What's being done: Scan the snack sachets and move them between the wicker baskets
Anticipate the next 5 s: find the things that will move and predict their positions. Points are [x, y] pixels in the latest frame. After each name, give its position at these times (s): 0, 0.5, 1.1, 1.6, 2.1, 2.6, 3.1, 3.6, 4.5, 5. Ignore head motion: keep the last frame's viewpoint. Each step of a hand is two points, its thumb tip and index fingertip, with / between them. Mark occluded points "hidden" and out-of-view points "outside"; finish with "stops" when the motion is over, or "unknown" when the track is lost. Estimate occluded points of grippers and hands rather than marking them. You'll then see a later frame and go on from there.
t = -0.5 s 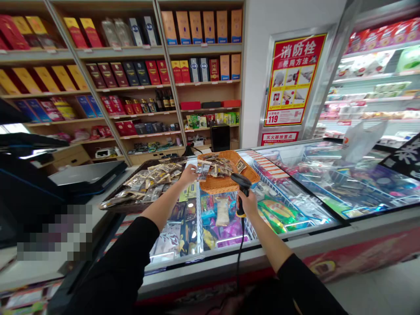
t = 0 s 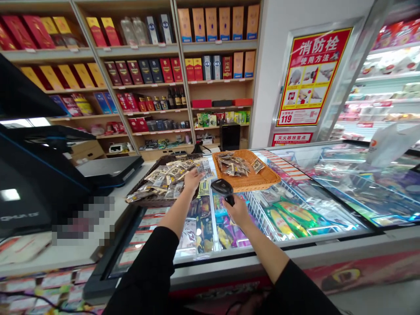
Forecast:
black handheld barcode scanner: [224, 189] [224, 189] [243, 187] [271, 181] [270, 179] [243, 185] [229, 194] [231, 193] [265, 180] [264, 179]
clear snack sachet: [203, 168] [202, 170] [171, 176] hidden hidden hidden hidden hidden hidden hidden
clear snack sachet: hidden hidden hidden hidden [234, 169] [206, 173] [208, 176] [202, 167] hidden hidden
clear snack sachet: hidden hidden hidden hidden hidden hidden hidden hidden [235, 170] [221, 169]
left hand: [207, 173]/[204, 169] [206, 174]/[205, 171] [179, 181]/[182, 174] [234, 175]/[240, 170] [232, 168]/[233, 167] [203, 176]/[201, 178] [205, 180]/[204, 182] [195, 173]/[200, 169] [229, 170]/[230, 169] unknown
right hand: [223, 201]/[224, 202] [223, 201]/[225, 203] [238, 192]/[242, 198] [266, 183]/[268, 187] [265, 182]/[266, 185] [239, 192]/[240, 195] [225, 201]/[227, 204] [227, 201]/[228, 204] [260, 183]/[262, 189] [259, 182]/[261, 187]

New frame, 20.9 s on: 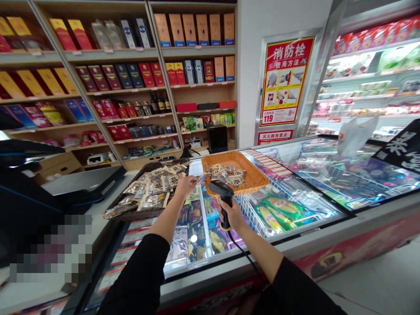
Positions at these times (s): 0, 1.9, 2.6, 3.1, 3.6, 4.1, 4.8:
black handheld barcode scanner: [222, 192] [233, 185] [218, 192] [217, 192] [231, 190] [243, 185] [257, 181]
clear snack sachet: hidden hidden [196, 176] [195, 175] [180, 175] hidden hidden
right hand: [220, 201]/[222, 205] [232, 195]/[234, 196] [217, 204]/[219, 205] [217, 204]/[219, 206] [227, 198]/[230, 203] [240, 190]/[243, 195] [253, 185]/[255, 191]

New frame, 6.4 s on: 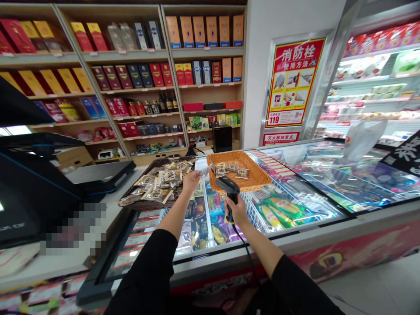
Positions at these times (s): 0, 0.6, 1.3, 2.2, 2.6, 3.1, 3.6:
black handheld barcode scanner: [229, 188] [245, 183] [262, 176] [224, 185] [224, 187] [223, 188] [234, 186]
clear snack sachet: [204, 171] [183, 166] hidden hidden hidden hidden hidden
clear snack sachet: [243, 173] [243, 173] [246, 170] [202, 170] [207, 172] [206, 173] [141, 187]
left hand: [202, 176]/[203, 173] [189, 170]/[187, 161] [244, 176]/[242, 173] [200, 177]/[200, 175] [202, 179]/[204, 177] [202, 179]/[204, 177] [154, 184]/[156, 176]
right hand: [227, 197]/[228, 200] [241, 188]/[243, 193] [258, 180]/[259, 185] [220, 191]/[222, 196] [220, 194]/[222, 200] [219, 195]/[221, 199] [228, 192]/[231, 196]

